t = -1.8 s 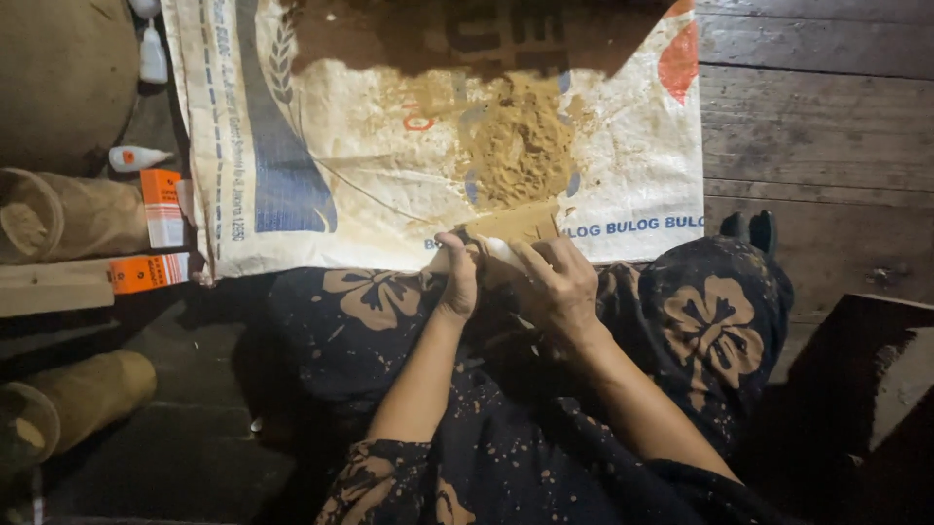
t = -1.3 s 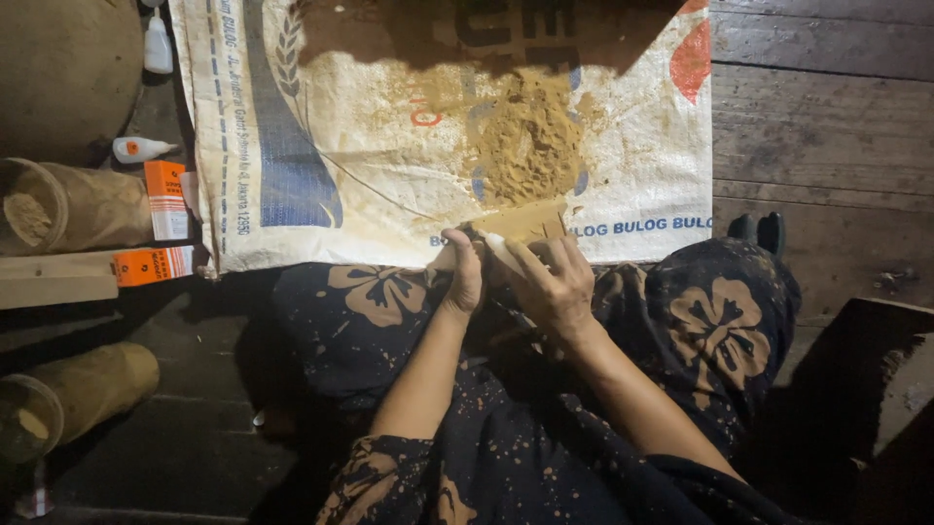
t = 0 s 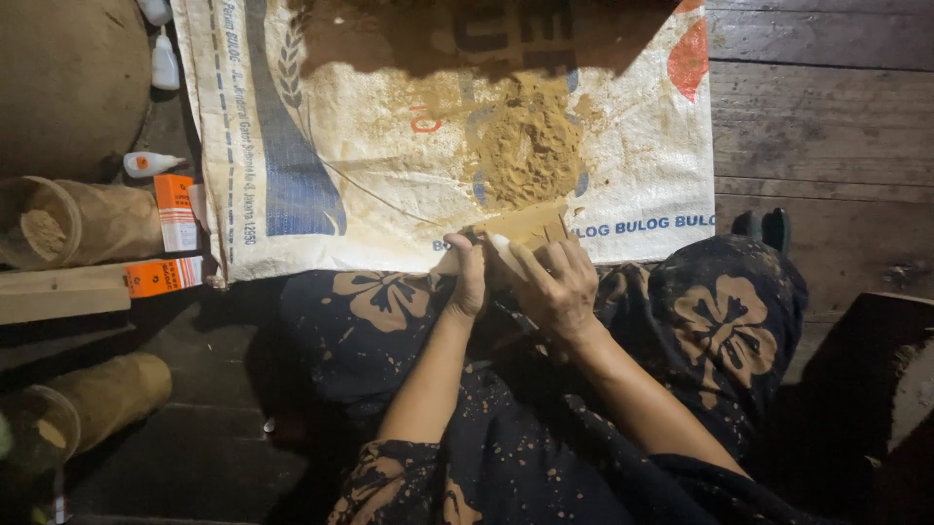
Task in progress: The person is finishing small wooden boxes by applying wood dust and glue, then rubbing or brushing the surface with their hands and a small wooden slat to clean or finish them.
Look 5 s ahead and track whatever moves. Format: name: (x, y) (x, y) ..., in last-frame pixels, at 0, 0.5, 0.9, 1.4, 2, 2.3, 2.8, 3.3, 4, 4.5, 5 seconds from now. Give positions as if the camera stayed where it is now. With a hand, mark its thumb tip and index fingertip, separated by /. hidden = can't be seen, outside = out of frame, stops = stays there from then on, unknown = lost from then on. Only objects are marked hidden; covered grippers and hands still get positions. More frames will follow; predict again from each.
small wooden box: (511, 236) (511, 235) (511, 240) (516, 242) (518, 245) (519, 245) (519, 246) (522, 245) (517, 242) (471, 211) (407, 157)
small white glue bottle: (506, 252) (518, 250) (527, 247) (537, 245) (547, 242) (553, 240) (563, 238) (572, 233) (612, 199) (616, 185) (620, 189)
left hand: (455, 235)/(520, 214) (456, 221)/(522, 198) (455, 234)/(528, 206) (454, 232)/(528, 203) (447, 228)/(525, 203) (450, 232)/(526, 208) (446, 231)/(522, 206) (448, 232)/(522, 207) (522, 267)/(508, 239) (484, 243)/(471, 240) (429, 201)/(416, 196)
right hand: (513, 261)/(515, 253) (524, 256)/(522, 247) (530, 253)/(530, 246) (539, 253)/(541, 244) (549, 250)/(554, 241) (554, 246)/(559, 241) (561, 236)/(568, 236) (568, 233)/(576, 232) (597, 203)/(617, 192) (603, 189)/(624, 180) (616, 186)/(631, 182)

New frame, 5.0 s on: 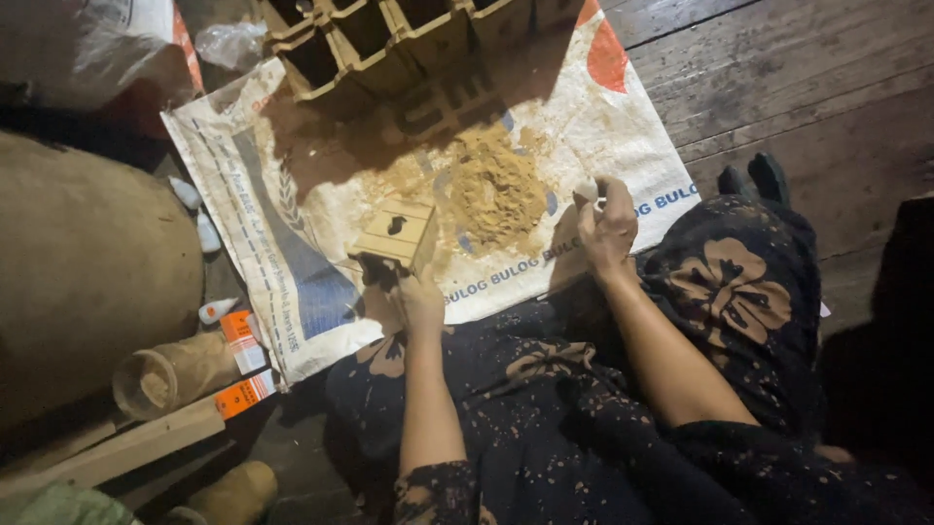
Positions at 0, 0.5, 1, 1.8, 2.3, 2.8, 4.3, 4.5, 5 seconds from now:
small wooden box: (394, 238) (436, 261) (457, 265) (463, 276) (429, 259) (410, 249) (458, 249) stops
left hand: (424, 267)/(413, 266) (451, 282)/(434, 267) (464, 290)/(448, 262) (451, 312)/(456, 276) (415, 263)/(411, 257) (385, 266)/(392, 265) (453, 271)/(445, 267) (448, 273)/(439, 270) (441, 269)/(433, 273)
right hand: (584, 193)/(596, 185) (596, 200)/(620, 163) (508, 270)/(504, 250) (493, 260)/(497, 263) (518, 238)/(517, 216) (451, 244)/(442, 207) (472, 227)/(475, 212) stops

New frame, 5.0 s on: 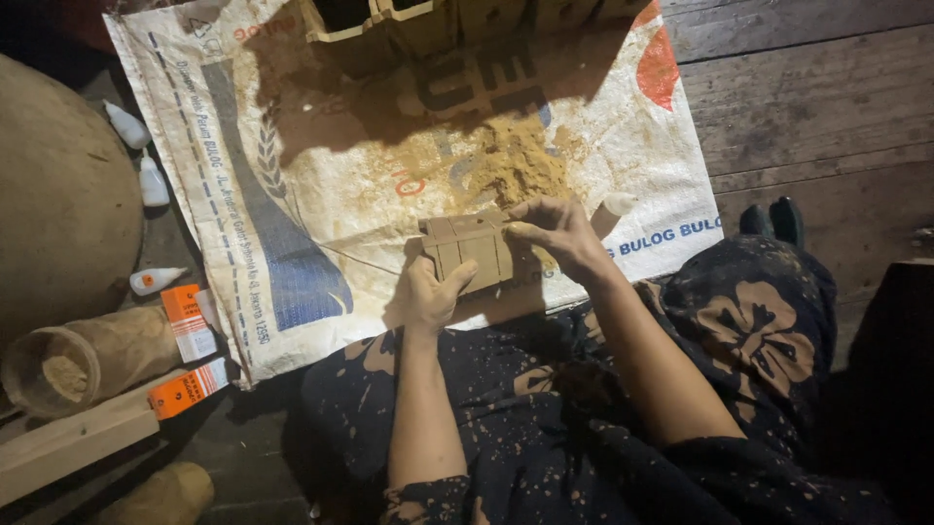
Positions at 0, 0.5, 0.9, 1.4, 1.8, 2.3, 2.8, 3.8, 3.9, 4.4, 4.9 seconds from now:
left hand: (452, 270)/(443, 273) (456, 270)/(446, 270) (473, 266)/(464, 256) (451, 277)/(444, 261) (466, 273)/(456, 252) (453, 274)/(445, 259) (475, 267)/(458, 253) (490, 261)/(461, 235) (490, 260)/(459, 230) (479, 263)/(459, 248) (472, 269)/(463, 260)
right hand: (505, 235)/(510, 215) (507, 245)/(517, 203) (493, 272)/(500, 230) (505, 261)/(508, 239) (487, 268)/(495, 235) (536, 204)/(538, 203) (509, 217)/(514, 226) (453, 273)/(452, 239) (448, 271)/(447, 231) (463, 266)/(463, 228) (466, 230)/(466, 207)

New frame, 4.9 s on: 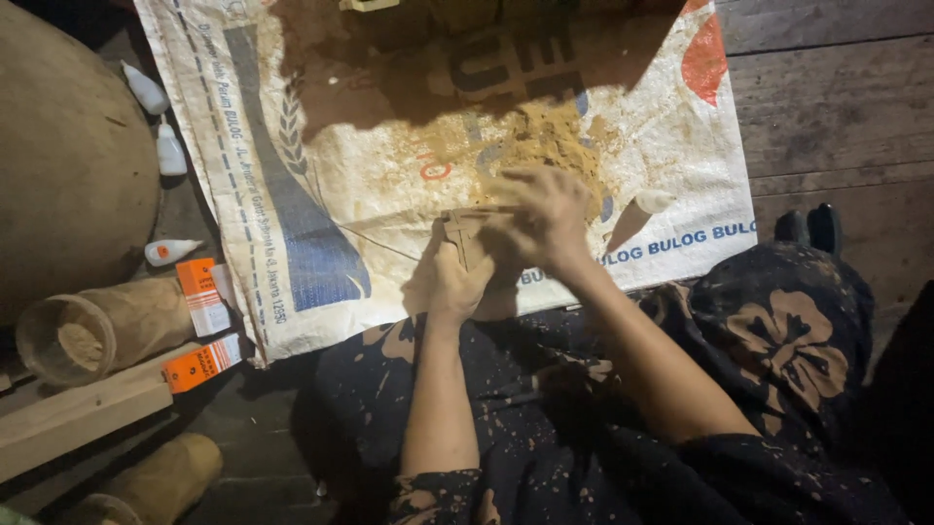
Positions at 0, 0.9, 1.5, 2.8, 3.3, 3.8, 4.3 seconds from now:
left hand: (494, 262)/(485, 252) (482, 269)/(482, 260) (498, 259)/(485, 262) (458, 277)/(471, 234) (514, 251)/(493, 247) (503, 260)/(486, 247) (506, 257)/(487, 242)
right hand: (490, 222)/(493, 198) (481, 233)/(487, 223) (505, 187)/(498, 176) (468, 212)/(462, 201) (548, 180)/(545, 172) (536, 213)/(543, 198) (524, 224)/(545, 180)

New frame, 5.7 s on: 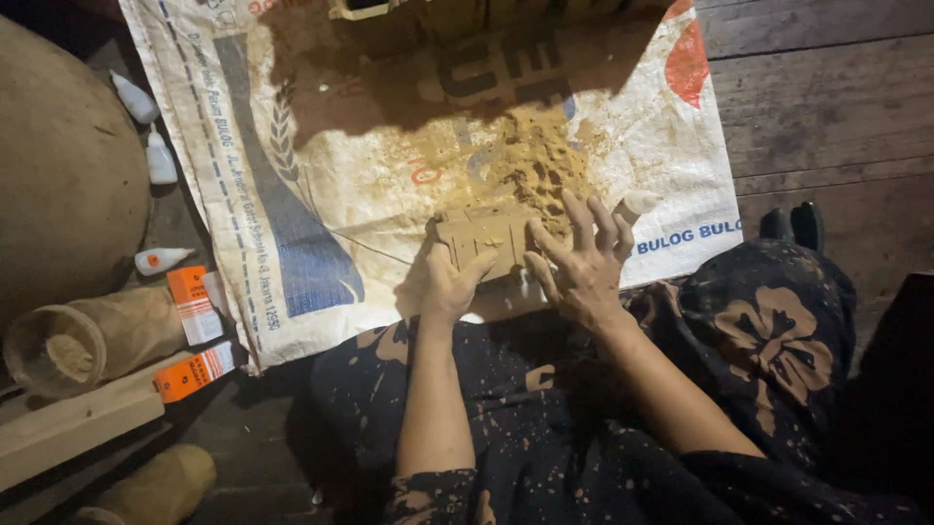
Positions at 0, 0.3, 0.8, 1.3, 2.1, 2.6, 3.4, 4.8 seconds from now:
right hand: (526, 251)/(533, 225) (517, 251)/(522, 231) (493, 256)/(490, 239) (483, 232)/(475, 201) (529, 215)/(529, 209) (490, 224)/(497, 219) (555, 204)/(563, 206) (561, 199)/(564, 199)

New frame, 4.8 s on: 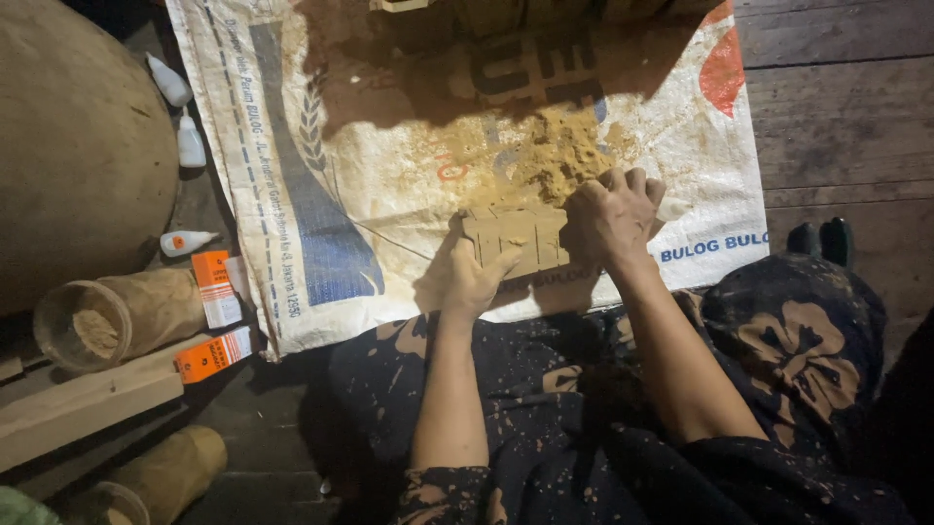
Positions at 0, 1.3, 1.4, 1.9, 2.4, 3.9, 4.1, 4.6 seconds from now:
small white glue bottle: (673, 209) (673, 209) (673, 209) (675, 212) (600, 242) (499, 273) stops
left hand: (509, 262)/(492, 250) (529, 249)/(507, 243) (521, 247)/(491, 247) (514, 259)/(504, 227) (456, 247)/(478, 252) (464, 264)/(501, 225) (456, 264)/(497, 223) (452, 267)/(502, 225)
right hand: (585, 198)/(589, 198) (610, 209)/(633, 199) (656, 231)/(693, 224) (645, 206)/(667, 198) (576, 252)/(600, 232) (508, 273)/(504, 270) stops

